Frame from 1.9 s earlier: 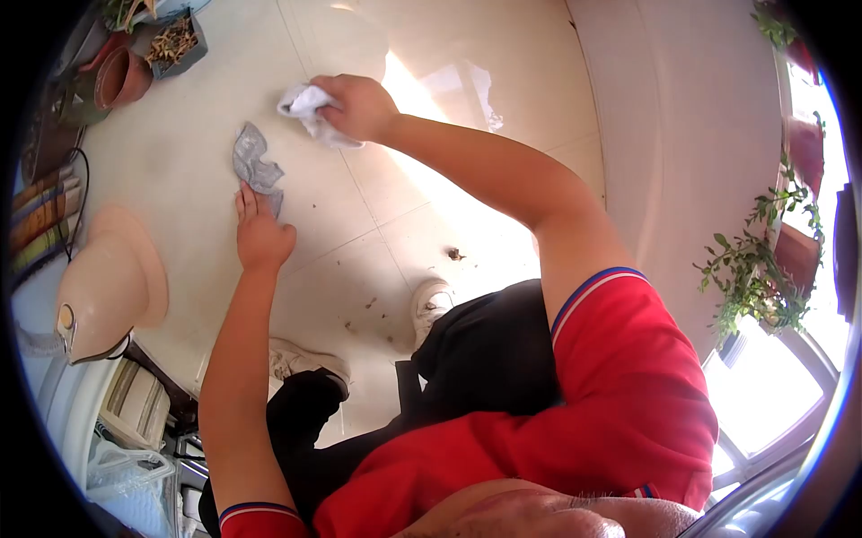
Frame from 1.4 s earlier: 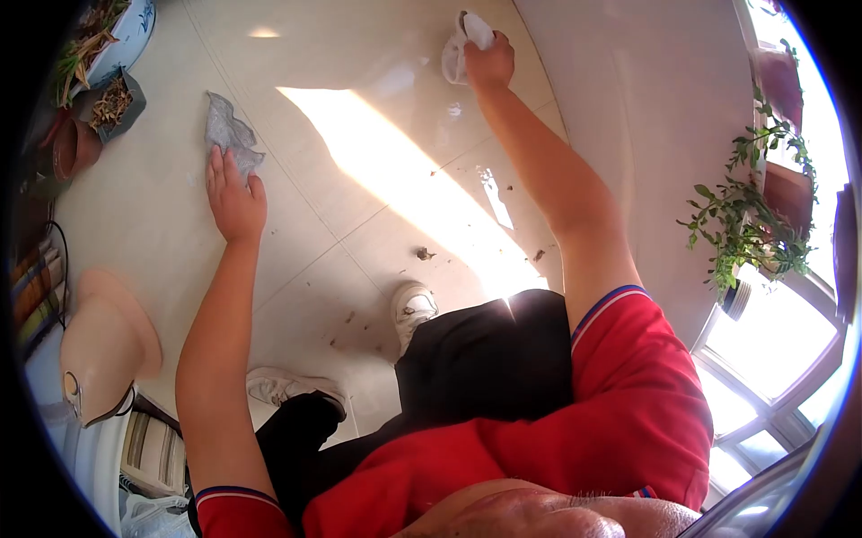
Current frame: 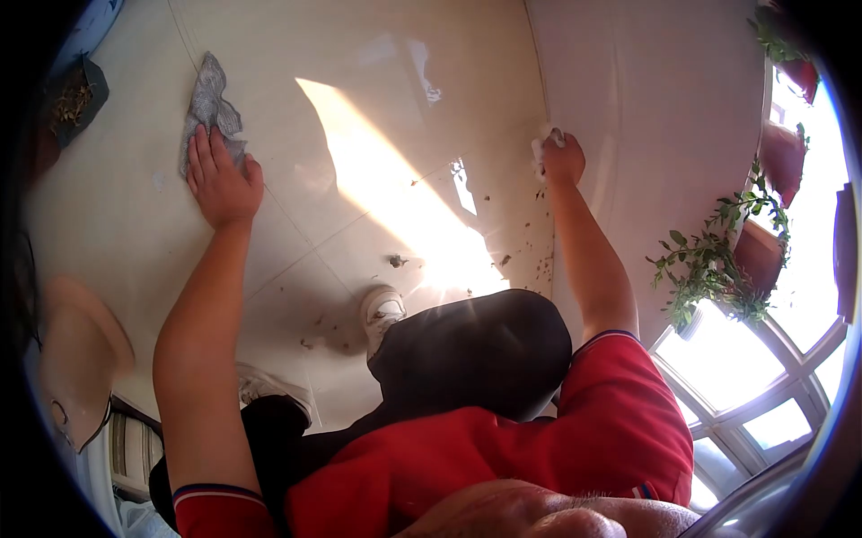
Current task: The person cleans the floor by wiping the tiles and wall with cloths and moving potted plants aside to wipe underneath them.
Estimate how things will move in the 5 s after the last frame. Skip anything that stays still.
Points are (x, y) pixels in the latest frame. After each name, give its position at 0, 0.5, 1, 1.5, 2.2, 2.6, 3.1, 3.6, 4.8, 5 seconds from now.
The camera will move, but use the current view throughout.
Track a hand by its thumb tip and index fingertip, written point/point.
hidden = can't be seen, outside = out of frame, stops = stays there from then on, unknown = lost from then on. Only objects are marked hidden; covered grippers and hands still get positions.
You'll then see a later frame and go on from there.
gray cloth: (210, 110) (215, 111) (214, 109) (214, 110) (213, 107) (400, 11) (510, 41) hidden hidden hidden
white cloth: (545, 148) (563, 33) (549, 27) (539, 46) (522, 76) (514, 75) stops
left hand: (245, 155)/(215, 128) (246, 154)/(217, 127) (247, 154)/(217, 126) (247, 154)/(217, 126) (226, 150)/(214, 133) outside/(382, 3) (526, 11)/(526, 12) (531, 10)/(530, 10) (527, 11)/(525, 17) (539, 20)/(542, 21)
right hand: (550, 135)/(552, 136) (565, 31)/(570, 22) (551, 40)/(553, 34) (536, 31)/(542, 25) (486, 96)/(514, 78) (486, 95)/(503, 85) stops

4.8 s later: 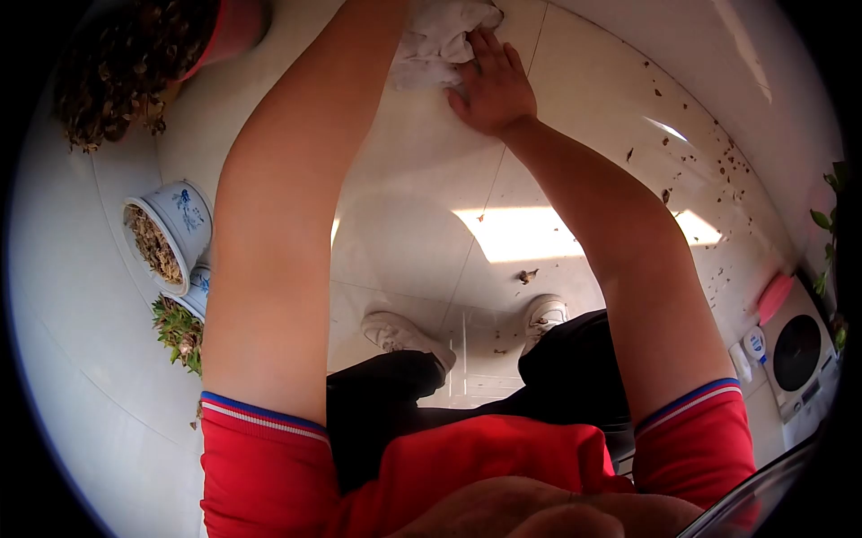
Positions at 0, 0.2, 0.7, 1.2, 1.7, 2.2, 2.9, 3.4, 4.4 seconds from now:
white cloth: (447, 36) (450, 34) (448, 33) (446, 35) (470, 28) (473, 32) (459, 45) (461, 44) (447, 37)

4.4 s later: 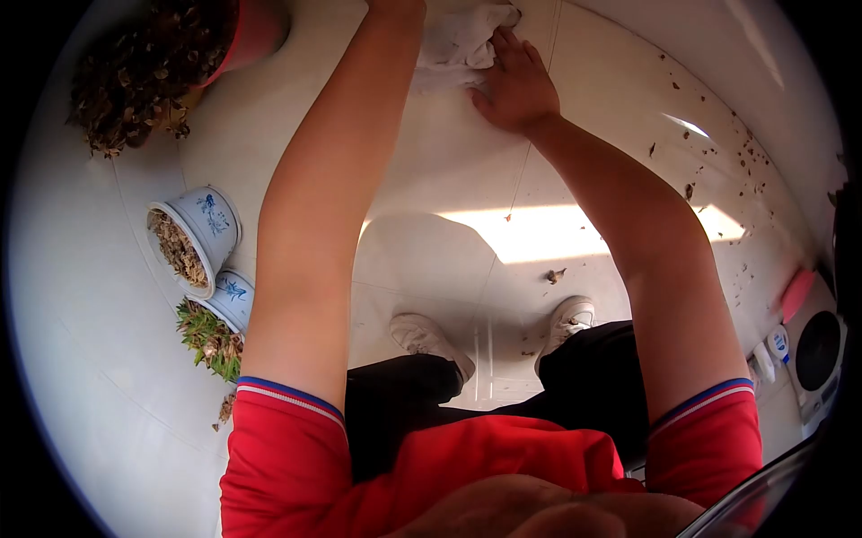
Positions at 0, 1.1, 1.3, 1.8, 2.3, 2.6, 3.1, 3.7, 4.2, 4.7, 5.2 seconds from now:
gray cloth: hidden (377, 210) (374, 212) (376, 216) (376, 219) (377, 221) (378, 218) (415, 318) (360, 385) (360, 370) (363, 369)
white cloth: (466, 38) (459, 48) (443, 52) (334, 89) (367, 52) (585, 77) (408, 97) (443, 213) (450, 205) (512, 292) (477, 450)
left hand: outside (424, 240)/(392, 215) (420, 241)/(390, 216) (421, 252)/(396, 225) (415, 256)/(395, 225) (415, 254)/(392, 224) (415, 246)/(396, 222) (395, 324)/(395, 311) (347, 374)/(344, 369) (345, 365)/(344, 360) (373, 370)/(345, 373)
right hand: (475, 88)/(479, 54) (480, 77)/(484, 42) (464, 48)/(469, 8) (294, 61)/(293, 31) (346, 35)/(360, 6) (578, 71)/(590, 55) (386, 90)/(372, 51) (475, 230)/(443, 230) (473, 215)/(447, 210) (506, 290)/(506, 279) (477, 460)/(474, 443)

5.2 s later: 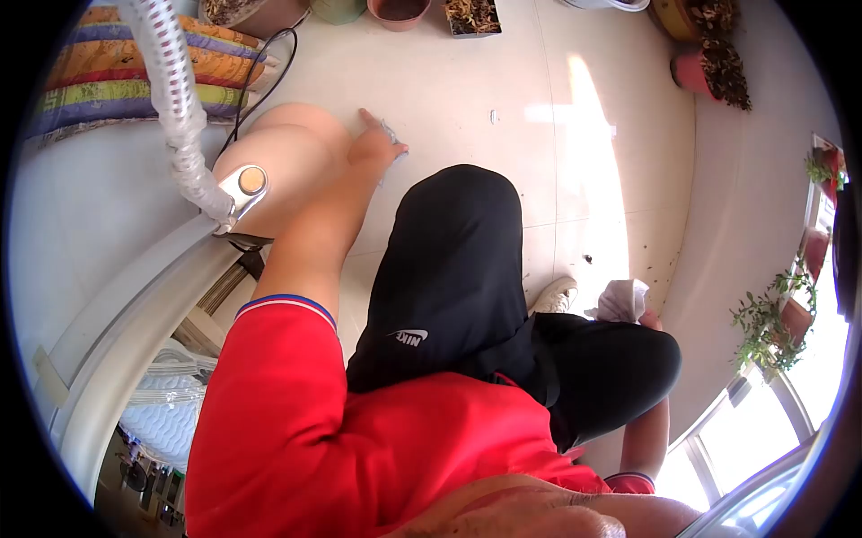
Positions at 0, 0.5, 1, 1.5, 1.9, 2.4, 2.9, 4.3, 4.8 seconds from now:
gray cloth: (391, 137) (389, 136) (385, 135) (389, 87) (407, 57) (397, 54) outside outside outside
white cloth: (621, 301) (608, 232) (563, 179) (576, 179) (572, 176) (568, 179) (571, 176) (573, 179) (572, 187)
small empty terracotta-colored pot: (399, 11) (399, 11) (399, 11) (399, 11) (394, 3) outside outside outside outside
left hand: (403, 151)/(356, 112) (397, 150)/(355, 110) (396, 143)/(356, 109) (377, 46)/(370, 70) (387, 18)/(386, 30) (360, 14)/(365, 20) outside outside outside
right hand: (634, 305)/(622, 293) (632, 231)/(613, 226) (577, 167)/(566, 179) (595, 163)/(566, 169) (589, 161)/(563, 165) (587, 165)/(562, 164) (587, 160)/(561, 162) (590, 166)/(563, 164) (589, 175)/(563, 171)

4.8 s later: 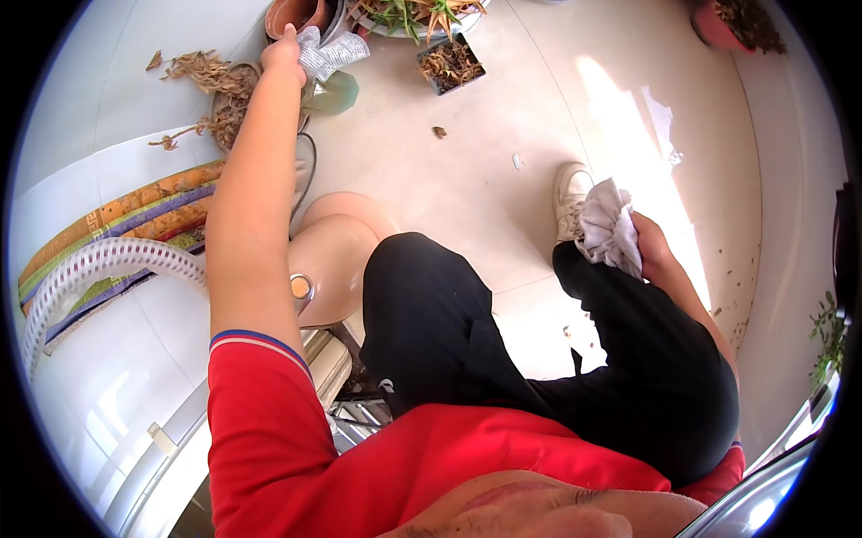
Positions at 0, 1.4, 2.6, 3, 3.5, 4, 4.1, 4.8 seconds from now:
gray cloth: (331, 54) (519, 145) outside outside (465, 224) (348, 151) (349, 137) (361, 119)
white cloth: (607, 229) (606, 227) (609, 223) (601, 218) (562, 155) (396, 133) (409, 141) (464, 149)
dark square pot with dried plant: (450, 63) (536, 85) hidden hidden hidden outside stops
green translucent jar: (331, 91) (331, 91) (331, 91) (331, 91) (331, 91) (331, 91) (309, 96) (323, 98)
left hand: (293, 34)/(297, 37) (509, 100)/(515, 101) outside outside (472, 173)/(481, 173) (298, 125)/(319, 131) (300, 113)/(320, 122) (318, 111)/(324, 111)
right hand: (624, 211)/(596, 211) (623, 217)/(602, 216) (625, 213)/(607, 219) (615, 203)/(600, 209) (564, 142)/(559, 151) (385, 135)/(400, 136) (400, 142)/(415, 144) (456, 143)/(465, 149)

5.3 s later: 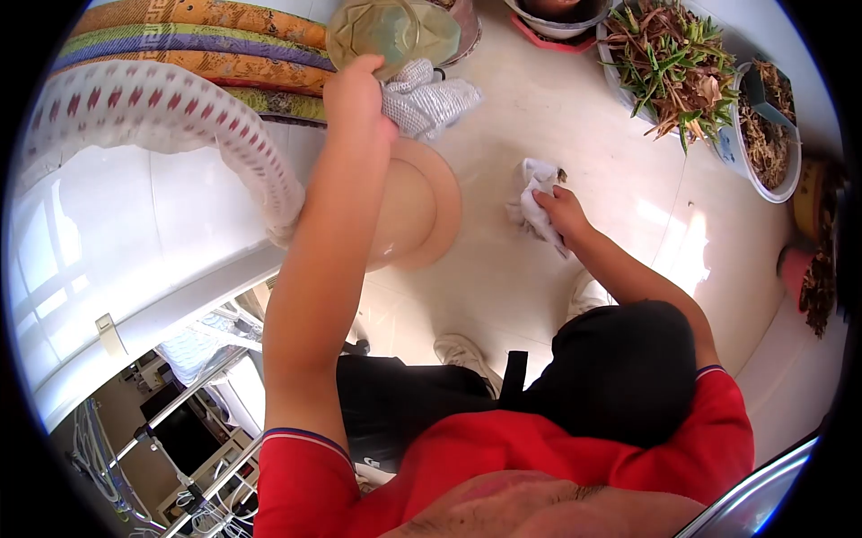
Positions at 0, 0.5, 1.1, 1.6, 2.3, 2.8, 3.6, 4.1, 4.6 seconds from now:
gray cloth: (428, 102) (421, 13) (402, 17) (477, 323) (409, 322) (430, 329) (446, 331) (458, 314) (440, 340)
white cloth: (540, 200) (541, 202) (542, 197) (516, 95) (533, 170) (470, 60) (507, 94) (540, 182) (478, 88)
green translucent jar: (391, 32) outside outside (390, 22) hidden hidden hidden hidden hidden
left hand: (379, 57)/(384, 55) outside/(343, 10) outside (475, 281)/(478, 269) (419, 289)/(425, 282) (433, 299)/(437, 296) (439, 298)/(447, 298) (466, 281)/(471, 281) (441, 307)/(445, 305)
right hand: (533, 192)/(531, 198) (542, 193)/(541, 201) (543, 188)/(540, 194) (523, 119)/(527, 101) (553, 182)/(535, 171) (493, 50)/(503, 25) (494, 83)/(501, 69) (544, 173)/(532, 161) (468, 107)/(463, 89)

